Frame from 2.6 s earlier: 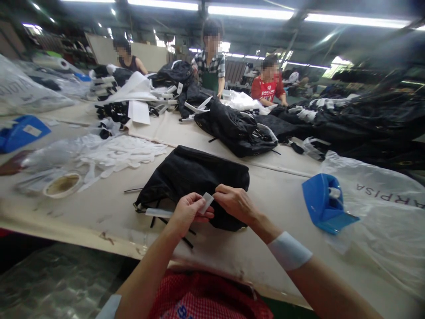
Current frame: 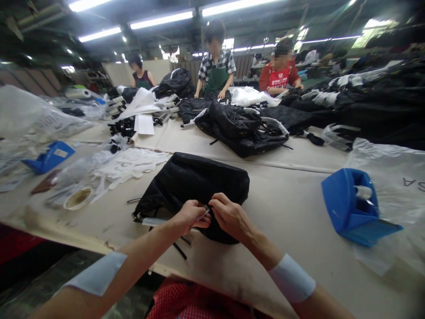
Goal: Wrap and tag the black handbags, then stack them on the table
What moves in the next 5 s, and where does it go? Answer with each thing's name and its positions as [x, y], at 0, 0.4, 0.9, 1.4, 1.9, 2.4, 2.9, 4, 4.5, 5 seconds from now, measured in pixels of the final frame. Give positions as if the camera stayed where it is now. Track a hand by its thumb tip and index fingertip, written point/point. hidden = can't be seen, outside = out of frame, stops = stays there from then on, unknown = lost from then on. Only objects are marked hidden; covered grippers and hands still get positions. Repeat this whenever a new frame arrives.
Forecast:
small white wrapping paper: [205, 214] [205, 209] [205, 209] [193, 216] [194, 217] [198, 216] [201, 216] hidden hidden [209, 205]
piece of clear tape: hidden hidden hidden hidden hidden hidden hidden hidden [377, 208] [403, 234]
left hand: [213, 209]/[207, 209] [212, 201]/[204, 205] [210, 209]/[207, 205] [204, 214]/[194, 211] [203, 217]/[197, 212] [200, 218]/[202, 222] [206, 218]/[201, 221] unknown
right hand: [214, 208]/[208, 208] [215, 209]/[204, 201] [212, 205]/[212, 208] [197, 211]/[195, 213] [202, 215]/[202, 215] [204, 214]/[205, 216] [206, 214]/[211, 220] [384, 231]/[372, 230] [378, 202]/[383, 208] [398, 234]/[421, 241]

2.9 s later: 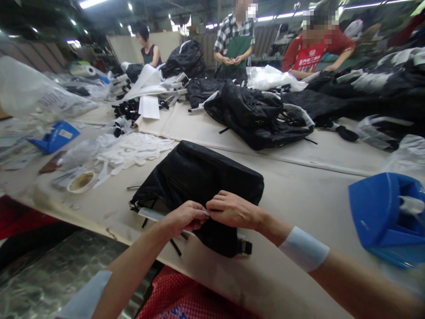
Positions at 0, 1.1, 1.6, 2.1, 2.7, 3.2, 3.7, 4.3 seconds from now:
small white wrapping paper: [205, 213] hidden hidden [215, 202] [207, 209] [209, 211] hidden hidden
piece of clear tape: hidden hidden outside outside [205, 207] [210, 208] hidden hidden
right hand: [210, 212]/[215, 217] outside/[422, 255] outside outside [203, 208]/[212, 215] [213, 209]/[216, 215] [209, 208]/[212, 214] [209, 205]/[216, 214]

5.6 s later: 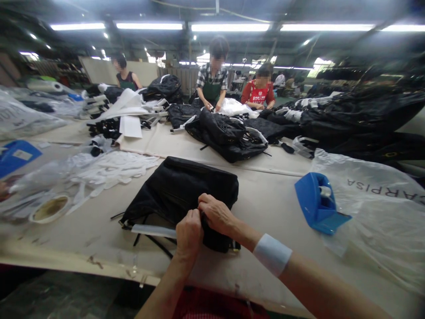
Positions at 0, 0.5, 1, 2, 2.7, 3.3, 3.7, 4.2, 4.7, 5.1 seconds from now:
small white wrapping paper: hidden [202, 211] [203, 213] hidden [203, 200] [203, 200] [204, 202] [201, 206] [199, 212] [199, 210]
left hand: [196, 214]/[198, 217] [204, 209]/[199, 216] [208, 212]/[201, 218] [201, 210]/[195, 210] [200, 214]/[199, 207] [202, 212]/[203, 207] [191, 211]/[197, 200] [200, 207]/[202, 209] [197, 207]/[198, 205] [199, 209]/[204, 212]
right hand: [206, 214]/[197, 213] [209, 209]/[204, 211] [209, 210]/[202, 210] [202, 208]/[201, 211] [207, 205]/[206, 210] [207, 206]/[206, 211] [206, 207]/[206, 212] [206, 208]/[204, 212] [203, 212]/[201, 216] [203, 211]/[202, 215]

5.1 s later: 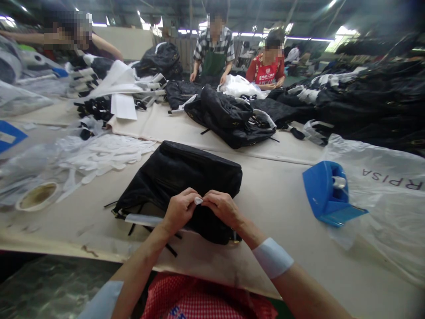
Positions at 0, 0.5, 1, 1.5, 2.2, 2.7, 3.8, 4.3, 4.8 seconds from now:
black handbag with wrapped strap: [184, 182] [184, 182] [184, 182] [184, 180] [186, 183] [186, 182] [185, 187] [188, 201] [189, 195]
small white wrapping paper: [198, 200] [200, 205] [203, 198] [210, 194] [202, 199] [196, 201] [191, 263] [191, 263] hidden
left hand: [198, 200]/[203, 203] [201, 205]/[203, 205] [201, 203]/[204, 204] [201, 199]/[202, 203] [198, 199]/[196, 205] [199, 197]/[197, 204] [182, 206]/[189, 200] [181, 216]/[187, 214] [213, 212]/[211, 210]
right hand: [202, 202]/[200, 206] [203, 203]/[205, 202] [205, 201]/[201, 204] [207, 200]/[205, 204] [207, 205]/[202, 207] [204, 202]/[201, 203] [220, 241]/[222, 213] [240, 247]/[239, 235] [231, 219]/[232, 202]

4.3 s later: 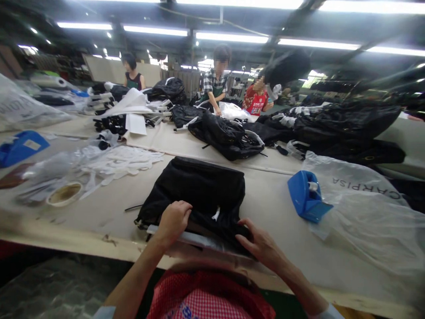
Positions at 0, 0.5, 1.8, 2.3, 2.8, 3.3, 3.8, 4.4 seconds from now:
small white wrapping paper: [216, 214] hidden [216, 206] [216, 213] [216, 206] [216, 199] [210, 197] hidden
left hand: [191, 210]/[195, 210] [216, 209]/[214, 208] [214, 203]/[208, 205] [212, 203]/[211, 209] unknown
right hand: [240, 235]/[239, 228] [231, 214]/[232, 201] [220, 202]/[216, 203] [222, 201]/[219, 203] [222, 201]/[220, 200] [224, 199]/[220, 198] [225, 198]/[223, 197] [223, 214]/[219, 218]

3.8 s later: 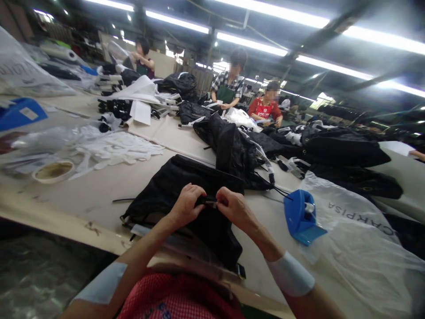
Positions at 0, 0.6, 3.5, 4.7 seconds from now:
black handbag with wrapped strap: [187, 204] [190, 207] [213, 202] [196, 197]
left hand: [204, 206]/[207, 199] [182, 203]/[191, 189] [168, 193]/[173, 190] [188, 206]/[197, 188]
right hand: [221, 204]/[219, 203] [215, 220]/[211, 224] [268, 213]/[272, 196] [207, 206]/[207, 187]

